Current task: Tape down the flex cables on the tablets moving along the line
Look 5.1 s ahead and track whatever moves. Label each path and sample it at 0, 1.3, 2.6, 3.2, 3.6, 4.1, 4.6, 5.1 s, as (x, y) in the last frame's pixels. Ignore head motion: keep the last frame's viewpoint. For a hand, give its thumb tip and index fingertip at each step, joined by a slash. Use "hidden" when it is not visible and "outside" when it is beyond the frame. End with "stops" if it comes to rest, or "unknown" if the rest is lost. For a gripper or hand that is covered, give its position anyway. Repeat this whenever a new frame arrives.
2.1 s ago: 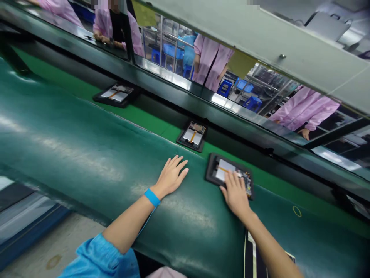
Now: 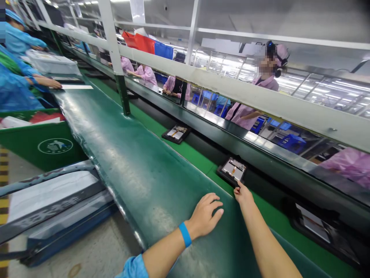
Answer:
open tablet in black tray: (232, 171) (254, 256) (254, 251) (254, 252) (253, 251) (251, 250) stops
left hand: (222, 211)/(225, 207) (223, 213)/(221, 204) (224, 225)/(225, 229) (222, 219)/(224, 224) (222, 218)/(224, 220) (223, 220)/(225, 221) (226, 226)/(224, 221) (225, 225)/(224, 222)
right hand: (241, 178)/(240, 179) outside (234, 237)/(234, 239) (234, 236)/(231, 237) (234, 236)/(230, 238) (233, 236)/(230, 237) (233, 235)/(230, 237) (237, 239)/(235, 240)

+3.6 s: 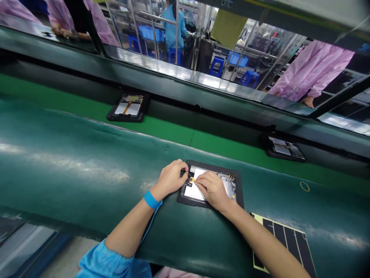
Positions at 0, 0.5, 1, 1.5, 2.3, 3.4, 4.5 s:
small black tape strip: hidden hidden hidden hidden hidden (263, 229) (252, 217)
left hand: (184, 172)/(187, 173) (186, 174)/(188, 173) (190, 176)/(187, 174) (189, 176)/(187, 174) (189, 176)/(186, 174) (249, 263)/(254, 235) (254, 277)/(255, 242)
right hand: (196, 182)/(194, 185) (195, 182)/(193, 184) (195, 182)/(193, 184) (198, 183)/(197, 184) (265, 217)/(264, 216) (263, 227)/(259, 226) (252, 212)/(252, 215)

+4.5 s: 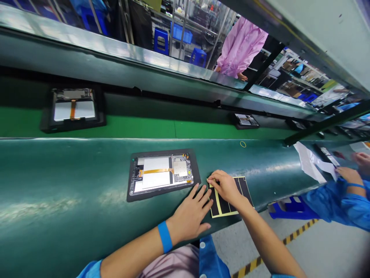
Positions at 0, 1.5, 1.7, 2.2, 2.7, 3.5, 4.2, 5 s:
open tablet in black tray: (163, 174) (163, 174) (163, 174) (163, 174) (163, 174) (163, 174) (163, 173) (215, 126)
small black tape strip: (209, 183) (203, 178) (171, 187) (142, 170) (144, 167) (144, 167) hidden hidden
left hand: (213, 227)/(213, 201) (205, 224)/(204, 208) (182, 231)/(177, 223) (144, 224)/(145, 221) (141, 205)/(143, 193) (148, 194)/(146, 174) (122, 180)/(117, 166) (138, 140)/(143, 137)
right hand: (209, 179)/(209, 182) (206, 174)/(206, 178) (173, 185)/(173, 190) (144, 167)/(146, 170) (146, 165)/(146, 168) (144, 165)/(145, 167) (153, 198)/(148, 176) (188, 149)/(187, 140)

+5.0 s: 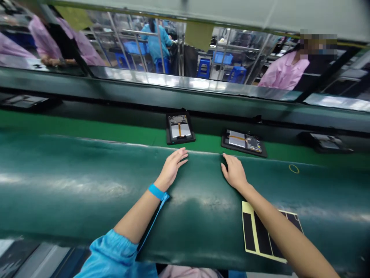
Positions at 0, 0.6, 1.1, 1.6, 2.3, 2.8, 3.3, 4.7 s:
open tablet in black tray: (180, 127) (177, 124) (165, 130) (199, 185) (208, 186) (207, 185) stops
left hand: (182, 151)/(185, 149) (178, 131)/(183, 133) (163, 136)/(163, 135) (182, 170)/(178, 170) (182, 177)/(183, 179) (183, 172)/(182, 179) (179, 175)/(179, 177) (179, 176)/(180, 177)
right hand: (222, 164)/(222, 154) (221, 163)/(221, 153) (222, 163)/(223, 151) (234, 159)/(239, 148) (234, 159)/(239, 149) (185, 182)/(181, 173) (187, 179)/(182, 175) (188, 181)/(184, 184)

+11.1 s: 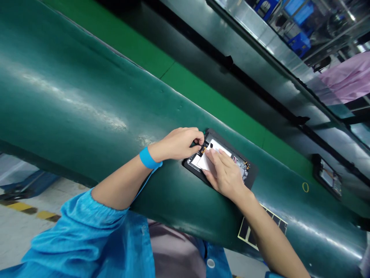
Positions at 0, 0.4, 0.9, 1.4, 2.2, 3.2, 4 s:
left hand: (198, 146)/(201, 146) (198, 145)/(200, 145) (200, 145)/(199, 145) (202, 146)/(199, 145) (200, 146)/(199, 145) (203, 139)/(201, 142) (201, 140)/(201, 142)
right hand: (204, 171)/(211, 150) (205, 175)/(212, 149) (207, 172)/(211, 149) (209, 170)/(209, 150) (209, 170)/(208, 150) (208, 151)/(206, 153) (208, 147)/(206, 149)

